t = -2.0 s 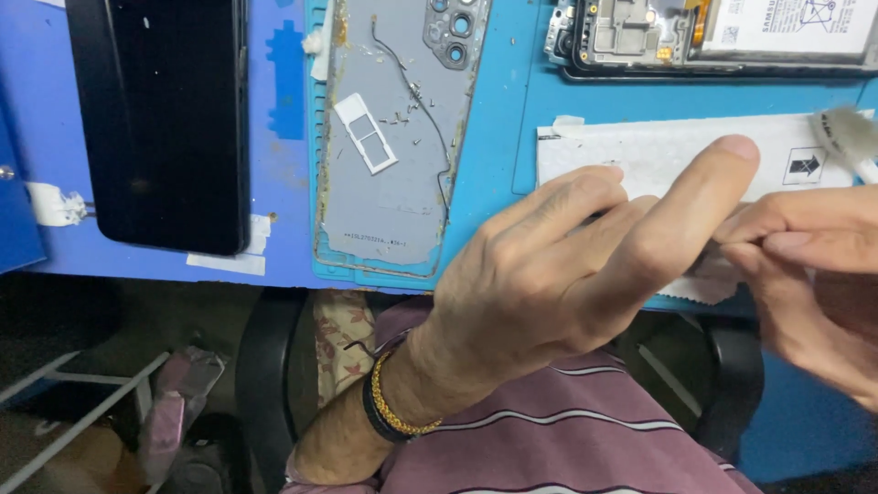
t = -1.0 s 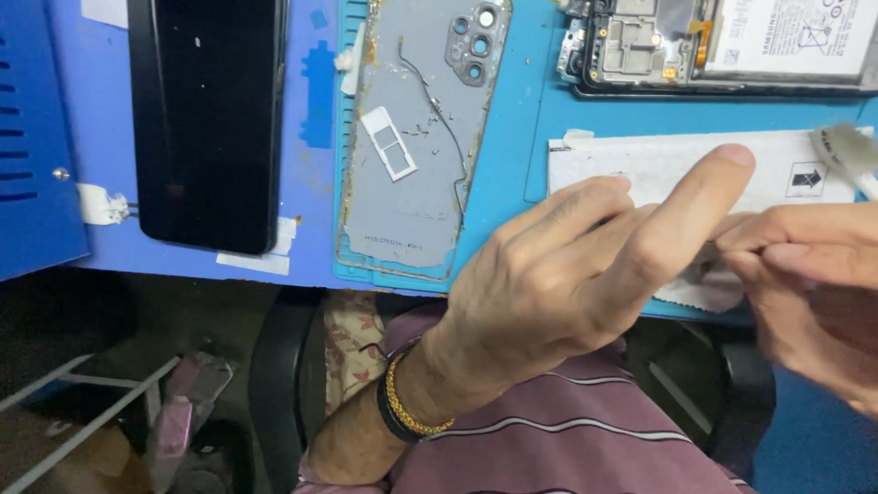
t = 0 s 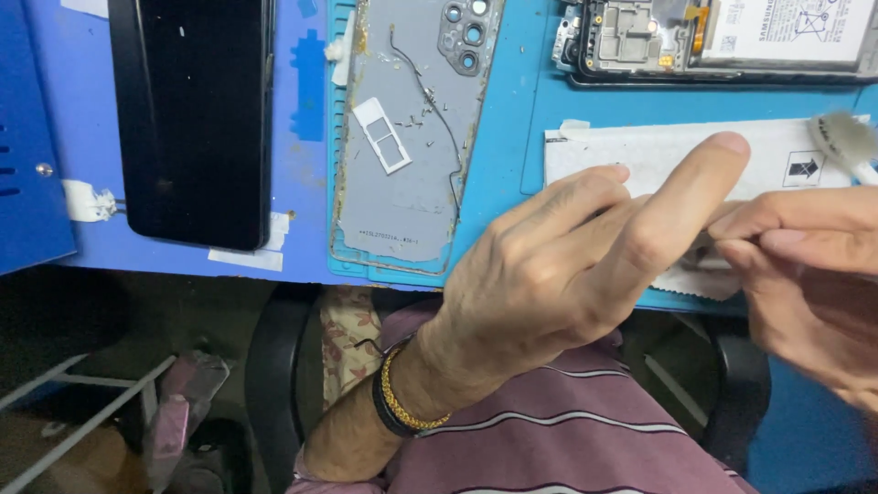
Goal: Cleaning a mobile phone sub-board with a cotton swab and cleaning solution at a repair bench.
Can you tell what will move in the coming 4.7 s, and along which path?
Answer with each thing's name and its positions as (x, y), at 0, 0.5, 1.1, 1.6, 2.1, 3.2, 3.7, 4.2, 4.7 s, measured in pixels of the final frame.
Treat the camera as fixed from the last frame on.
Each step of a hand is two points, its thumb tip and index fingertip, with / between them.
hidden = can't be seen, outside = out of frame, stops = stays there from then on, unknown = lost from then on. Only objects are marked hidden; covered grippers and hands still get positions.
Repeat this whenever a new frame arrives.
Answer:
small green phone sub-board: hidden hidden hidden (676, 231) (667, 228) (645, 219) (646, 221) (640, 222) hidden
white cleaning cloth: (701, 272) (701, 276) (717, 290) (717, 227) (735, 230) (694, 256) (691, 259) (680, 261) (680, 264)
metal tweezers: hidden hidden hidden (735, 229) (784, 236) (737, 234) (732, 233) stops
left hand: (678, 187)/(720, 165) (699, 205)/(727, 173) (695, 218)/(748, 195) (720, 268)/(739, 271) (657, 210)/(669, 177) (652, 208)/(655, 119) (650, 204)/(654, 124) (638, 194)/(646, 137) (638, 179)/(665, 128)
right hand: (728, 247)/(702, 264) (721, 237)/(707, 285) (744, 248)/(763, 237) (764, 217)/(756, 222) (824, 267)/(799, 233) (742, 221)/(728, 224) (734, 225)/(724, 225) (718, 228)/(704, 236) (716, 235)/(700, 226)

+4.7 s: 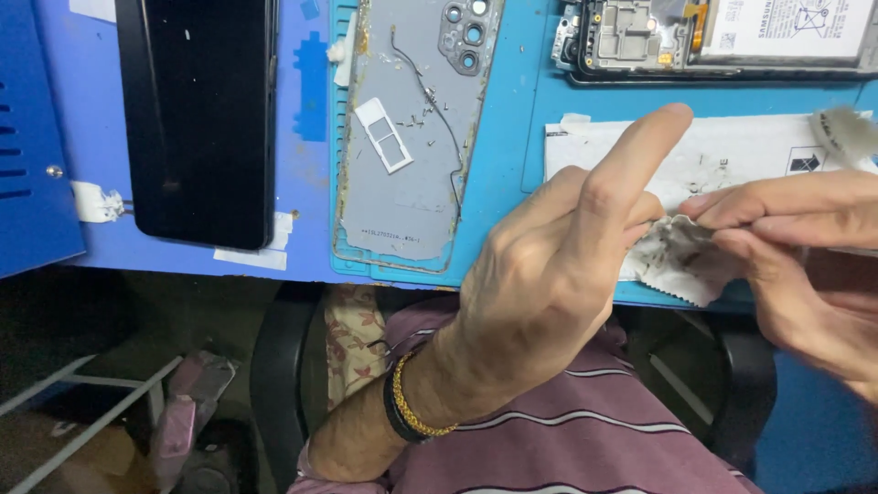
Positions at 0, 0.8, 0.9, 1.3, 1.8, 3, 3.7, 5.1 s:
left hand: (642, 178)/(670, 128) (655, 184)/(676, 138) (659, 188)/(674, 147) (645, 201)/(669, 143) (649, 205)/(672, 146) (633, 193)/(673, 147) (648, 192)/(679, 146) (658, 196)/(683, 165)
right hand: (720, 234)/(704, 225) (729, 231)/(712, 231) (732, 224)/(714, 226) (735, 225)/(718, 241) (735, 240)/(723, 243) (732, 216)/(719, 233) (738, 200)/(731, 242) (768, 267)/(744, 241)

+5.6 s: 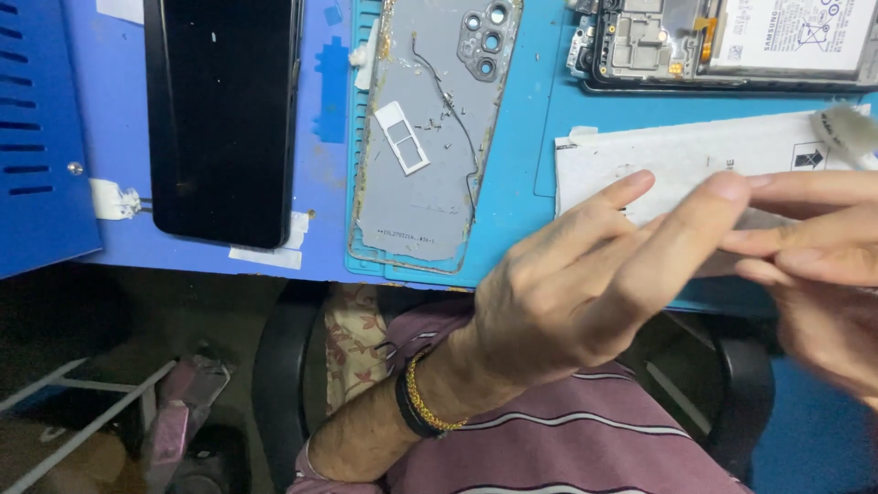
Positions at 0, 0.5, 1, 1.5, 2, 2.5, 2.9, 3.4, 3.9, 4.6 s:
small green phone sub-board: hidden (638, 234) (639, 231) (633, 231) (641, 235) (661, 218) (671, 196) (685, 213) (673, 210) (656, 207)
white cleaning cloth: (710, 258) (727, 243) (710, 259) (754, 234) (780, 229) outside outside stops
metal tweezers: hidden hidden (742, 245) (740, 381) (732, 319) outside outside outside stops
white cleaning brush: (848, 137) (848, 137) (848, 137) (848, 137) (848, 137) (848, 137) (848, 137) (855, 146) (487, 282) (84, 341)
left hand: (689, 231)/(704, 208) (654, 204)/(662, 156) (660, 207)/(665, 153) (658, 212)/(649, 182) (680, 234)/(643, 164) (690, 219)/(724, 216) (741, 203)/(736, 225) (708, 301)/(755, 287) (524, 393)/(587, 281) (97, 386)/(181, 389)
right hand: (781, 271)/(788, 257) (811, 255)/(781, 212) (726, 221)/(710, 206) (820, 327)/(732, 276) (698, 277)/(720, 218) outside unknown

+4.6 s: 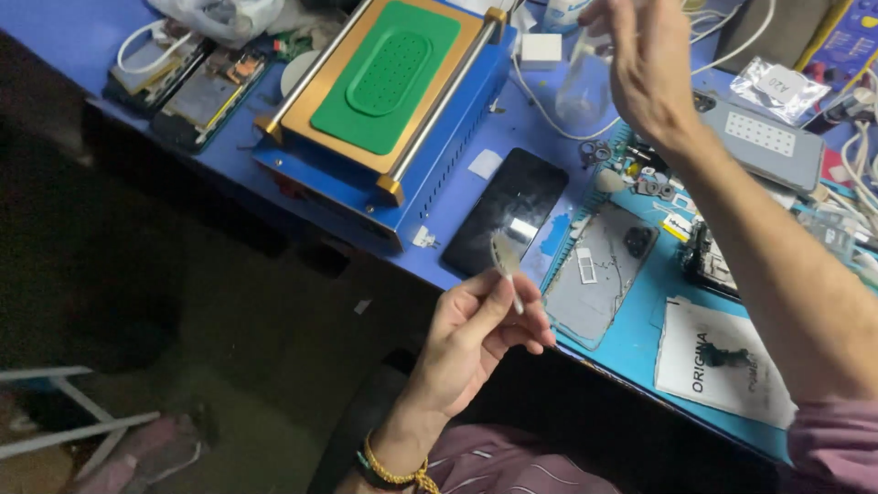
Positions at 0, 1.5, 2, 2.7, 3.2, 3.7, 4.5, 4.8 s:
small green phone sub-board: (724, 357) (724, 357) (724, 357) (797, 356) (821, 380) (805, 394) (806, 390) (815, 376)
white cleaning brush: (508, 268) (618, 308) outside (854, 432) (842, 412) (814, 398) (803, 405) (806, 419)
clear plastic spray bottle: (587, 75) hidden hidden (714, 143) hidden hidden hidden hidden
left hand: (510, 283)/(536, 300) (629, 328)/(626, 324) (716, 331)/(772, 340) (786, 377)/(839, 341) (834, 410)/(827, 361) (813, 416)/(824, 370) (821, 424)/(815, 370) (825, 421)/(824, 369)
right hand: outside/(593, 8) (782, 246)/(784, 218) outside (855, 441)/(861, 444) (857, 426)/(867, 431) (832, 411)/(844, 415) (819, 418)/(827, 414) (836, 436)/(835, 423)

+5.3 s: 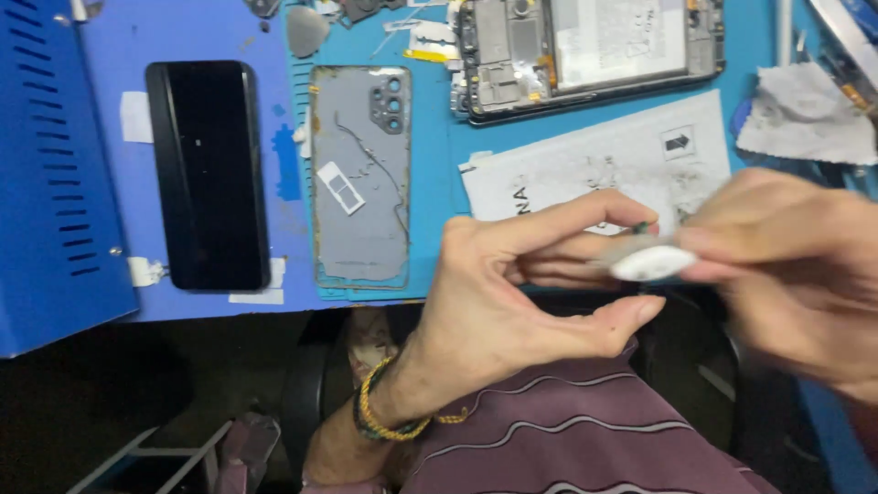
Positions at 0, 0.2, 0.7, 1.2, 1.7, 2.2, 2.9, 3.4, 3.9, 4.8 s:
small green phone sub-board: (641, 236) (625, 236) (598, 266) (582, 255) (593, 247) (612, 224) (584, 227) (598, 191) stops
white cleaning brush: (652, 262) (637, 256) (645, 247) (656, 230) (701, 217) (642, 250) (630, 217) (668, 210) (644, 206) (642, 191)
left hand: (643, 315)/(635, 227) (637, 306)/(629, 220) (615, 307)/(609, 222) (597, 294)/(591, 228) (611, 290)/(602, 220) (620, 287)/(617, 209) (602, 266)/(593, 183) (618, 210)/(584, 164) (614, 208)/(578, 173) (616, 210)/(580, 171)
right hand: (699, 247)/(701, 251) (678, 259)/(678, 236) (674, 237)/(681, 226) (687, 220)/(695, 222) (736, 218)/(731, 210) (678, 240)/(667, 217) (648, 206)/(631, 192) (700, 233)/(715, 230) (674, 229)/(688, 230) (678, 211)/(702, 216)

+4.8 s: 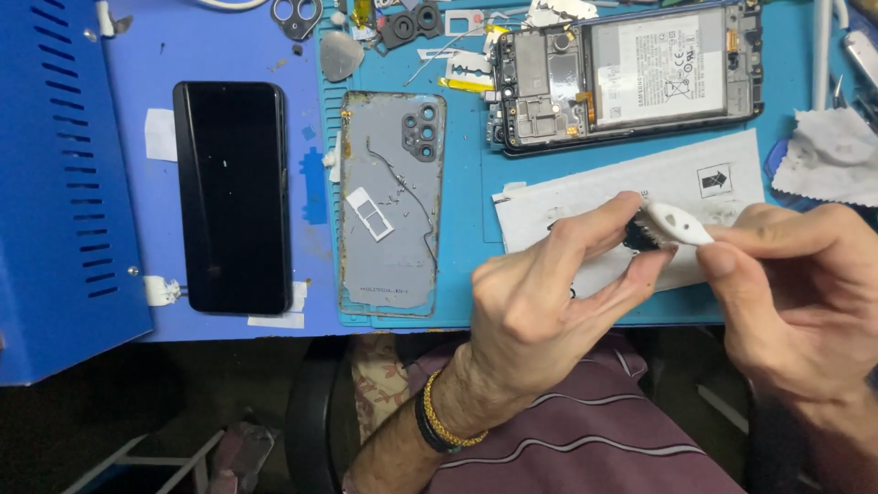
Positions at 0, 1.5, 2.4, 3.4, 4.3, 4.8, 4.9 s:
small green phone sub-board: (641, 235) (633, 237) (634, 237) (640, 275) (631, 285) (620, 284) (639, 276)
white cleaning brush: (676, 224) (665, 221) (840, 211) (665, 242) (724, 257) (707, 256) (656, 282)
left hand: (659, 247)/(626, 207) (652, 242)/(624, 207) (661, 278)/(621, 207) (653, 330)/(652, 242) (647, 346)/(644, 260) (635, 342)/(632, 253) (654, 340)/(652, 247)
right hand: (714, 246)/(739, 252) (699, 243)/(727, 256) (859, 227)/(843, 209) (701, 249)/(703, 232) (754, 248)/(755, 248) (734, 241)/(684, 244) (690, 265)/(662, 255)

